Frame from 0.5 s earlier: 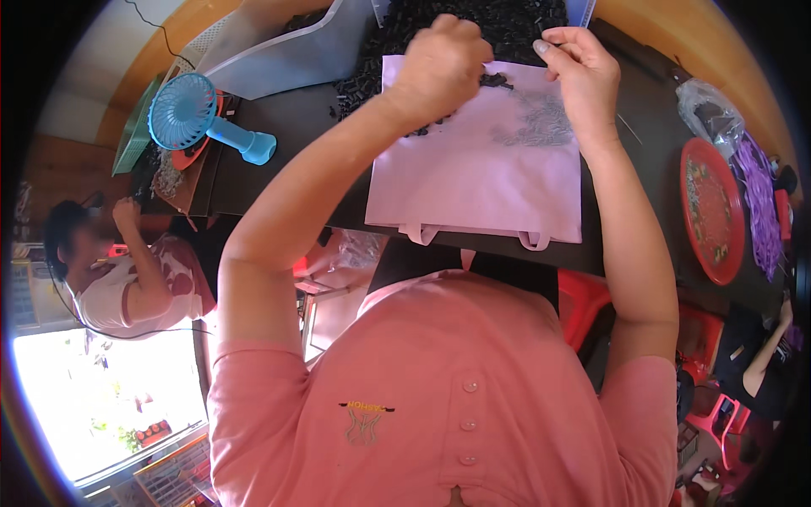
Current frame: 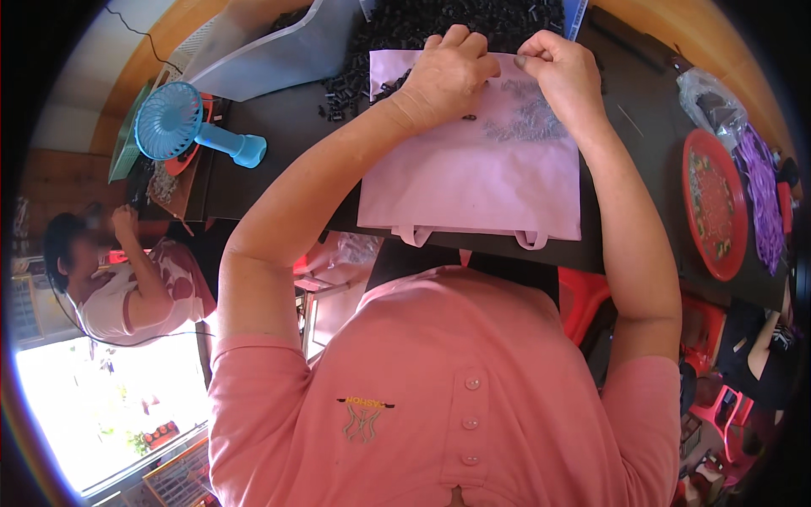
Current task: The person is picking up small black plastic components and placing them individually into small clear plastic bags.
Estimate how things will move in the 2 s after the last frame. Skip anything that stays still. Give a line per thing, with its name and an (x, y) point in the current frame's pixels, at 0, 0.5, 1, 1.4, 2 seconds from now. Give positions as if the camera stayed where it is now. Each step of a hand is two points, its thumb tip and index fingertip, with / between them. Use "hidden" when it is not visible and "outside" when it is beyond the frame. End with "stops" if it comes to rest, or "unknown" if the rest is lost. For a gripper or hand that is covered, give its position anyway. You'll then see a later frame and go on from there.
small black plastic component: (521, 56) (516, 51) (513, 46) (490, 43) (498, 43)
left hand: (475, 80)/(489, 73) (509, 112)/(510, 105) (498, 104)/(498, 98) (477, 41)/(500, 46) (469, 83)/(476, 78)
right hand: (522, 60)/(523, 58) (521, 54)/(521, 50) (522, 51)/(520, 45) (487, 54)/(483, 48) (509, 44)/(500, 36)

